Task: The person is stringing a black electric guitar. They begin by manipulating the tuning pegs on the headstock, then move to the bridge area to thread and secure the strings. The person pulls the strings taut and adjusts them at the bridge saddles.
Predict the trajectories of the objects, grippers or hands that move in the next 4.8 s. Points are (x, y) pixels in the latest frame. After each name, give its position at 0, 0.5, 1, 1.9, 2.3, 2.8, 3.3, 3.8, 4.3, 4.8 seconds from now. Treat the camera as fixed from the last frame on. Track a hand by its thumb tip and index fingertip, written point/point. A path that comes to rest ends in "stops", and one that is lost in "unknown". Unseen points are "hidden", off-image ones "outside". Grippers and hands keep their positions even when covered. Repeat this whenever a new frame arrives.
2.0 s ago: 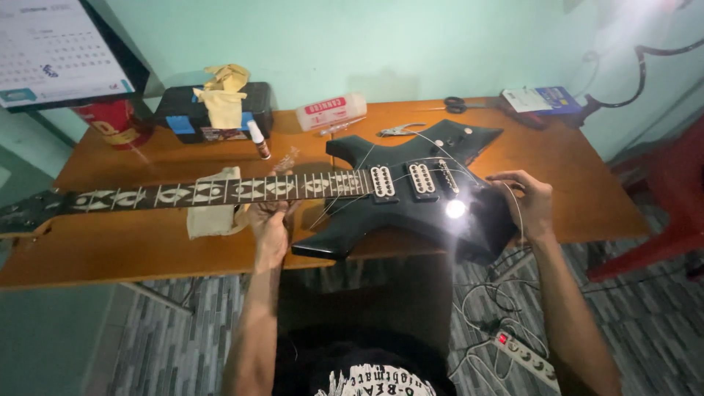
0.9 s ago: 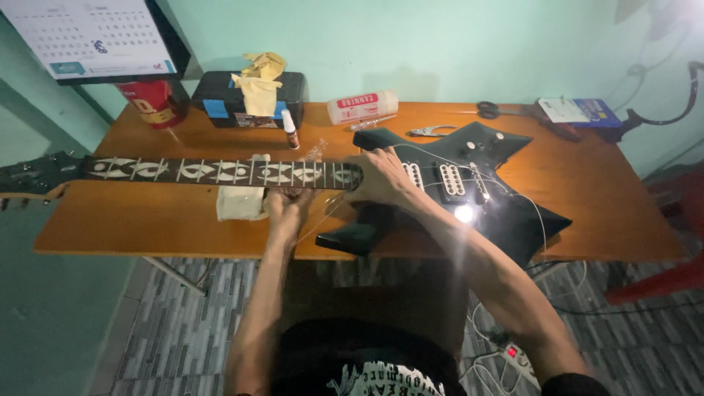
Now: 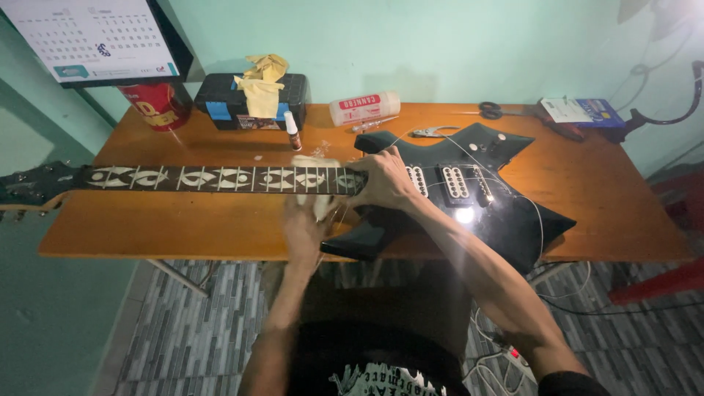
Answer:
folded white cloth: (312, 187) (343, 189) (337, 198) (352, 200) stops
thick metal guitar string: (533, 209) (533, 209) (533, 209) (533, 209) (534, 226) (514, 230) (472, 204) (460, 227) (428, 205) (460, 201)
left hand: (340, 211)/(320, 190) (339, 181)/(339, 173) (325, 250)/(301, 201) (338, 205)/(330, 193) (516, 276)/(515, 248) (504, 277)/(524, 271) (431, 222)/(442, 198) (426, 249)/(429, 226) (376, 237)/(381, 228) (420, 229)/(425, 221)
right hand: (340, 205)/(342, 170) (344, 206)/(346, 177) (343, 203)/(347, 177) (525, 180)/(509, 151) (531, 203)/(518, 195) (522, 196)/(517, 198) (534, 187)/(526, 187) (532, 190)/(523, 191) (514, 191)/(514, 189) (525, 203)/(520, 180)

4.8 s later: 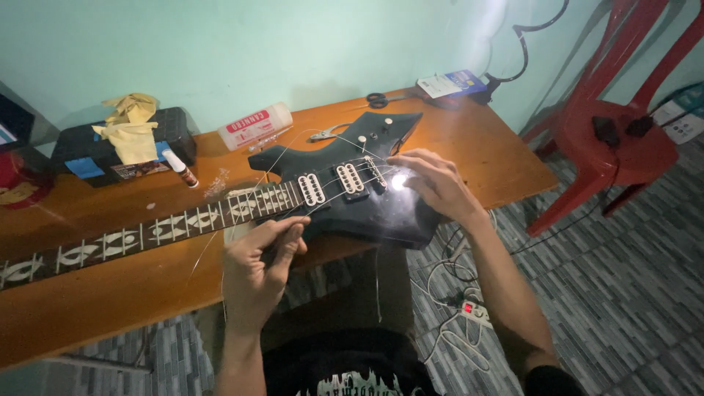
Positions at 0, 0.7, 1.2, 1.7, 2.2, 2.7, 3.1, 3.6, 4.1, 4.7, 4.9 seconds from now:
thick metal guitar string: (339, 196) (350, 195) (396, 168) (436, 147) (433, 161) (426, 161) (442, 143) (400, 158) (398, 174) stops
left hand: (300, 235)/(307, 225) (321, 215)/(348, 209) (321, 242)/(329, 220) (380, 285)/(397, 271) (377, 262)/(381, 270) (328, 278)/(352, 273) (343, 284)/(363, 282) (411, 229)/(398, 162) (383, 187)/(400, 182) (369, 179)/(389, 179) (377, 177)/(396, 180)
right hand: (401, 180)/(390, 161) (337, 229)/(341, 200) (442, 132)/(430, 126) (475, 107)/(462, 131) (467, 102)/(453, 120) (457, 135)/(441, 132) (466, 128)/(444, 129) (412, 156)/(407, 153) (412, 170)/(401, 161) (412, 172)/(407, 164) (411, 164)/(408, 166)

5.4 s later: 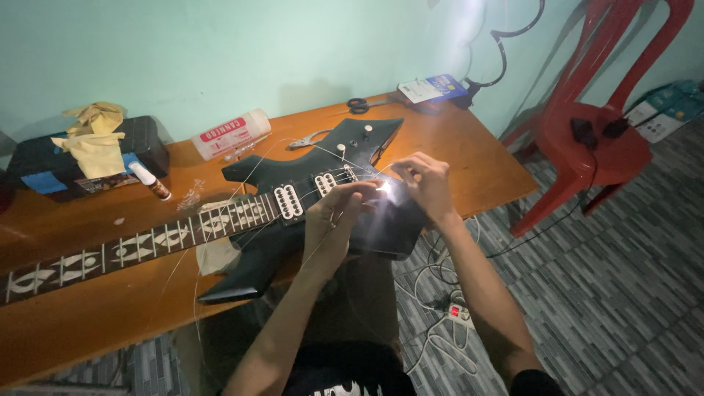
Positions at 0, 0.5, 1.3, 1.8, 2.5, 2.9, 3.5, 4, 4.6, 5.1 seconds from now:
thick metal guitar string: (377, 183) (373, 182) (381, 173) (372, 177) (370, 191) (359, 203) (360, 205) (356, 206) (350, 206) (351, 206)
left hand: (361, 192)/(377, 187) (369, 179)/(386, 177) (379, 196)/(371, 168) (361, 203)/(351, 177) (347, 204)/(345, 187) (333, 214)/(337, 204) (339, 217)/(345, 211) (335, 220)/(342, 214) (328, 218)/(336, 213) (326, 217)/(334, 213)
right hand: (393, 168)/(391, 170) (389, 180)/(376, 168) (399, 164)/(392, 165) (396, 161)/(394, 161) (419, 142)/(418, 142) (433, 138)/(437, 128) (397, 178)/(394, 178) (392, 180)/(388, 176) (408, 179)/(392, 179) (395, 180)/(387, 179)

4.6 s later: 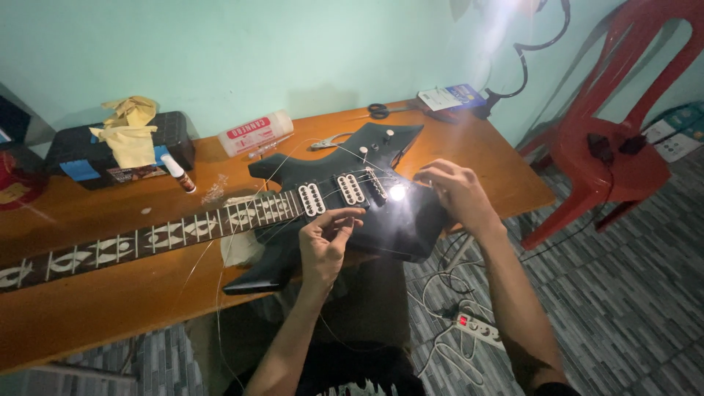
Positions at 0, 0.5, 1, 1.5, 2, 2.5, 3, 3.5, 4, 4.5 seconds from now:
thick metal guitar string: (373, 207) (372, 207) (372, 209) (374, 209) (377, 210) (380, 209) (382, 210) (381, 208) (391, 209) (390, 213)
left hand: (353, 217)/(360, 212) (351, 216)/(359, 212) (352, 219)/(361, 214) (353, 221)/(362, 215) (357, 223)/(367, 216) (360, 225)/(371, 215) (366, 224)/(374, 211) (362, 225)/(375, 214) (382, 228)/(393, 216) (383, 224)/(392, 216)
right hand: (431, 183)/(415, 182) (415, 185)/(407, 184) (423, 178)/(415, 181) (425, 174)/(418, 177) (411, 187)/(404, 188) stops

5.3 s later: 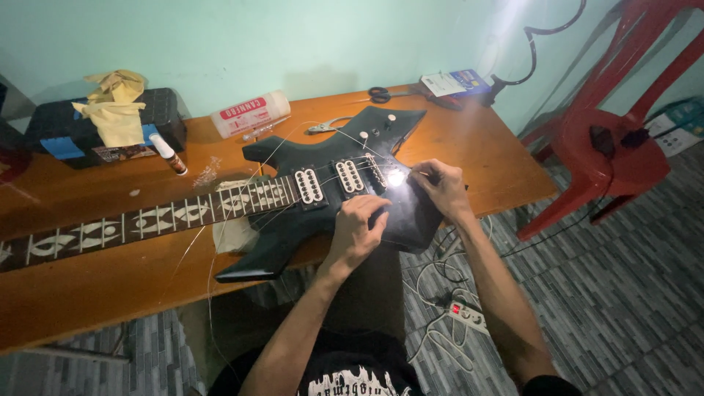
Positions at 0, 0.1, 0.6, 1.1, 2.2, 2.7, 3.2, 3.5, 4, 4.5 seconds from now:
thick metal guitar string: (392, 201) (392, 201) (390, 200) (390, 202) (384, 213) (374, 226) (350, 262) (307, 260) (287, 269) (294, 290)
left hand: (388, 213)/(392, 204) (387, 214)/(393, 205) (386, 213)/(392, 205) (387, 215)/(391, 205) (374, 224)/(385, 216) (364, 234)/(375, 227) (347, 276)/(349, 267) (315, 275)/(309, 256) (280, 286)/(288, 266) (212, 353)/(256, 319)
right hand: (413, 177)/(414, 171) (415, 176)/(414, 170) (413, 172)/(413, 168) (415, 171)/(414, 168) (413, 176)/(411, 176) (429, 172)/(422, 161) (416, 180)/(412, 176) (417, 178)/(413, 175) (415, 179)/(412, 176) (430, 175)/(425, 170)

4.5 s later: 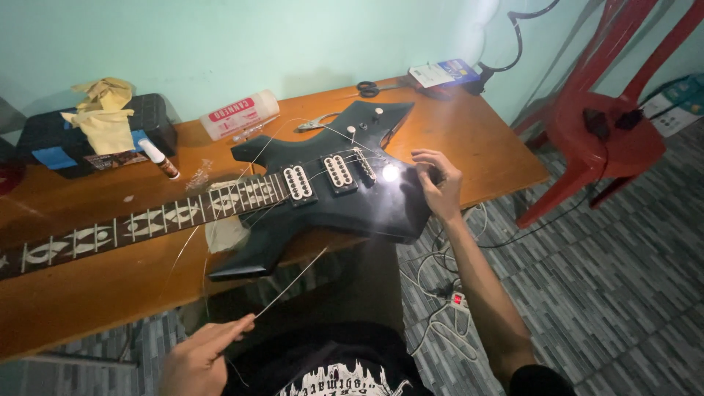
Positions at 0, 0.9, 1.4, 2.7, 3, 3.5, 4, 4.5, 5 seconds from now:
thick metal guitar string: (288, 286) (276, 286) (267, 282) (268, 256) (193, 139) (250, 111) (185, 76) (184, 107) (182, 123)
left hand: (210, 351)/(252, 315) (209, 335)/(242, 314) (194, 327)/(226, 309) (113, 320)/(184, 289) outside (158, 114)/(193, 59) (6, 128)/(38, 162) outside outside/(19, 156)
right hand: (418, 165)/(413, 160) (349, 242)/(365, 218) (349, 240)/(371, 205) (403, 211)/(410, 211) (467, 68)/(465, 91) (329, 81)/(326, 87) (412, 34)/(405, 42) (433, 38)/(432, 44) (364, 72)/(358, 72)

